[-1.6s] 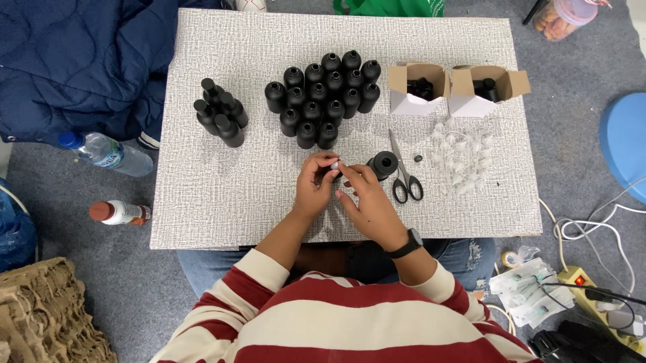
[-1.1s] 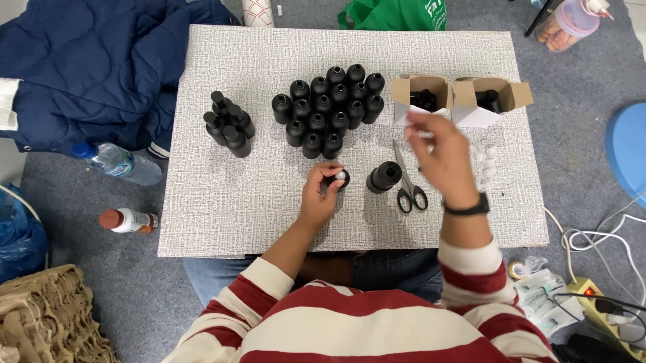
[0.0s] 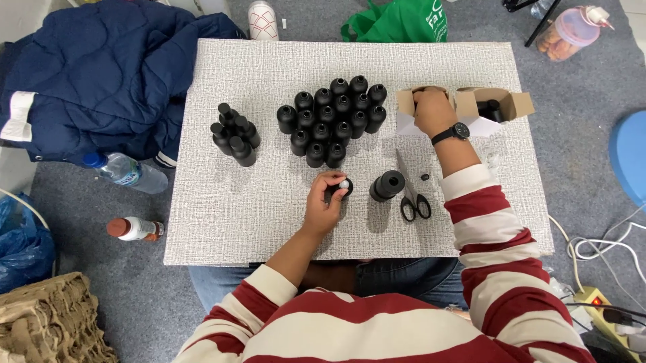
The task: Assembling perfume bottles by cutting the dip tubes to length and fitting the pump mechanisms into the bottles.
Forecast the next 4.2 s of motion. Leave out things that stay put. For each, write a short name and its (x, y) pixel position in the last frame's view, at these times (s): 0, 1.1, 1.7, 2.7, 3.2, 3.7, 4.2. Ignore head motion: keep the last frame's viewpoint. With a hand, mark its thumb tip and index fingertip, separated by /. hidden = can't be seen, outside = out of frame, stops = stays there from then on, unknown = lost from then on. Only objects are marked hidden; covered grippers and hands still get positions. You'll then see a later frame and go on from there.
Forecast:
small black pump collar: hidden (433, 97) (437, 105) (449, 109) (462, 133) (467, 146) (492, 176)
right hand: (415, 109)/(416, 102) (433, 106)/(432, 91) (438, 107)/(435, 95) (465, 104)/(450, 83) (481, 124)/(466, 115) (481, 149)/(467, 138) (506, 172)/(496, 180)

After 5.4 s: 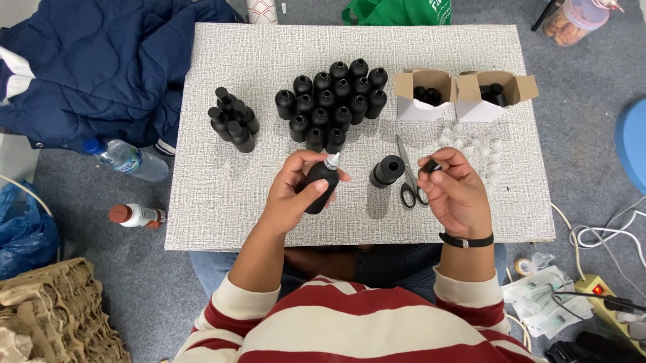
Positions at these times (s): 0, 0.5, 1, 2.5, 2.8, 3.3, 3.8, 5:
black perfume bottle with pump: (320, 187) (328, 202) (328, 203) (334, 201) (338, 204) (342, 206) (336, 205) (332, 211)
small black pump collar: (431, 166) (391, 161) (369, 188) hidden hidden hidden (377, 176) (366, 196)
left hand: (321, 183)/(325, 159) (331, 195)/(343, 178) (341, 201)/(347, 184) (348, 188)/(353, 179) (349, 183)/(355, 179) (352, 185)/(360, 182) (347, 187)/(354, 181) (346, 204)/(351, 198)
right hand: (437, 173)/(437, 158) (396, 167)/(393, 150) (356, 201)/(359, 180) (360, 185)/(361, 174) (365, 183)/(365, 174) (369, 185)/(368, 174) (377, 186)/(376, 164) (367, 197)/(364, 190)

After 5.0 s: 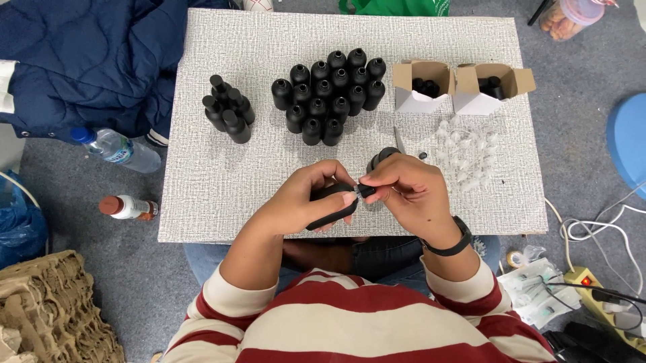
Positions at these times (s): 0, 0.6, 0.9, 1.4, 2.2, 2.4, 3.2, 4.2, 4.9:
black perfume bottle with pump: (331, 205) (340, 194) (336, 174) (331, 182) (331, 182) (335, 183) (335, 192) (317, 181) (321, 181)
small black pump collar: (366, 190) (375, 175) (379, 172) (376, 186) (375, 177) (378, 178) (372, 189) (356, 172) (361, 175)
black cylindrical pressing tool: (383, 159) (383, 159) (383, 159) (383, 159) (383, 159) (383, 159) (383, 159) (381, 166) (408, 172)
left hand: (346, 198)/(351, 191) (345, 206)/(350, 175) (343, 193)/(347, 156) (337, 204)/(335, 164) (344, 198)/(341, 170) (346, 198)/(345, 169) (344, 205)/(342, 183) (328, 189)/(330, 174) (334, 194)/(332, 174)
right hand: (367, 190)/(365, 183) (377, 184)/(375, 161) (380, 186)/(384, 161) (376, 198)/(386, 176) (370, 177)/(369, 171) (375, 176)/(375, 172) (381, 183)/(367, 183) (379, 180)/(373, 152) (407, 190)/(423, 158)

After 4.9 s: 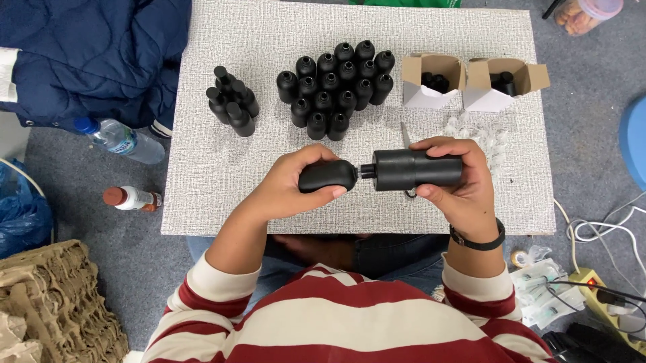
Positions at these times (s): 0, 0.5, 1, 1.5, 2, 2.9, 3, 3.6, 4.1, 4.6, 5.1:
black perfume bottle with pump: (328, 176) (329, 176) (335, 188) (338, 197) (345, 192) (345, 184) (344, 182) (330, 189) (344, 204) (349, 205) (353, 198)
black cylindrical pressing tool: (417, 169) (401, 175) (409, 191) (416, 199) (427, 195) (420, 187) (417, 183) (381, 189) (382, 205) (387, 207) (389, 200)
left hand: (340, 190)/(339, 169) (338, 191)/(338, 169) (346, 207)/(345, 181) (349, 220)/(349, 188) (356, 216)/(356, 182) (354, 207)/(358, 166) (351, 204)/(355, 164) (324, 206)/(325, 177) (346, 223)/(340, 194) (349, 219)/(342, 202) (345, 207)/(347, 191)
right hand: (415, 187)/(433, 155) (394, 198)/(397, 151) (387, 211)/(396, 166) (395, 226)/(403, 174) (405, 221)/(413, 170) (397, 212)/(405, 169) (397, 211)/(404, 166) (387, 209)/(384, 169) (372, 229)/(376, 186) (375, 228)/(379, 186) (378, 222)/(385, 181)

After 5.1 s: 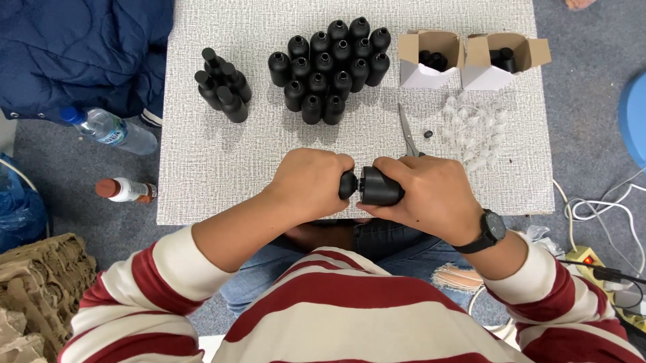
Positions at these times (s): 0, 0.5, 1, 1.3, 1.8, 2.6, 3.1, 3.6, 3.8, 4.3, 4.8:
black perfume bottle with pump: (346, 185) (343, 185) (333, 135) (338, 126) (355, 143) (358, 150) (352, 156) (340, 151) (341, 144) (344, 163) (318, 171)
black cylindrical pressing tool: (383, 187) (376, 188) (373, 185) (353, 194) (354, 206) (358, 220) (358, 227) (375, 204) (390, 191) (416, 144) (385, 170)
left hand: (338, 195)/(340, 178) (330, 195)/(337, 176) (353, 143)/(341, 119) (332, 72)/(341, 86) (363, 79)/(366, 122) (373, 82)/(364, 126) (355, 85)/(346, 132) (319, 96)/(327, 130) (323, 118)/(358, 110) (349, 182)/(351, 158) (328, 181)/(320, 167)
right hand: (372, 209)/(379, 166) (359, 211)/(369, 175) (368, 173)/(356, 173) (363, 177)/(340, 179) (369, 190)/(340, 188) (389, 193)/(331, 196) (394, 192)/(327, 205) (410, 165)/(342, 181) (400, 198)/(374, 163) (436, 135)/(435, 114) (378, 194)/(393, 141)

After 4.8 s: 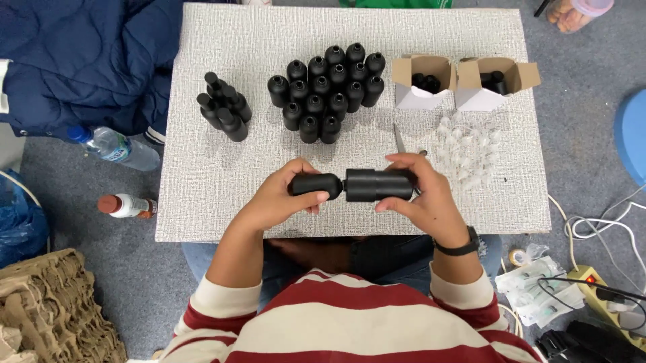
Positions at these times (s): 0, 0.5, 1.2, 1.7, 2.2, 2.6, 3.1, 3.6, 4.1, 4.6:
black perfume bottle with pump: (316, 187) (316, 232) (356, 191) (354, 193) (356, 190) (356, 190) (352, 187) (330, 179) (318, 175) (323, 186)
black cylindrical pressing tool: (381, 186) (356, 229) (404, 139) (398, 134) (403, 134) (408, 136) (405, 134) (391, 146) (371, 172) (373, 187)
left hand: (325, 196)/(318, 183) (320, 247)/(318, 227) (363, 189)/(365, 175) (361, 185)/(357, 181) (367, 187)/(360, 180) (368, 188)/(363, 181) (364, 187)/(359, 180) (343, 191)/(339, 173) (325, 192)/(327, 164) (329, 203)/(325, 175)
right hand: (374, 209)/(388, 158) (355, 259)/(354, 216) (425, 108)/(408, 104) (407, 102)/(393, 99) (402, 105)/(398, 102) (408, 109)/(402, 102) (412, 109)/(403, 102) (433, 132)/(400, 117) (366, 199)/(365, 151) (361, 207)/(366, 165)

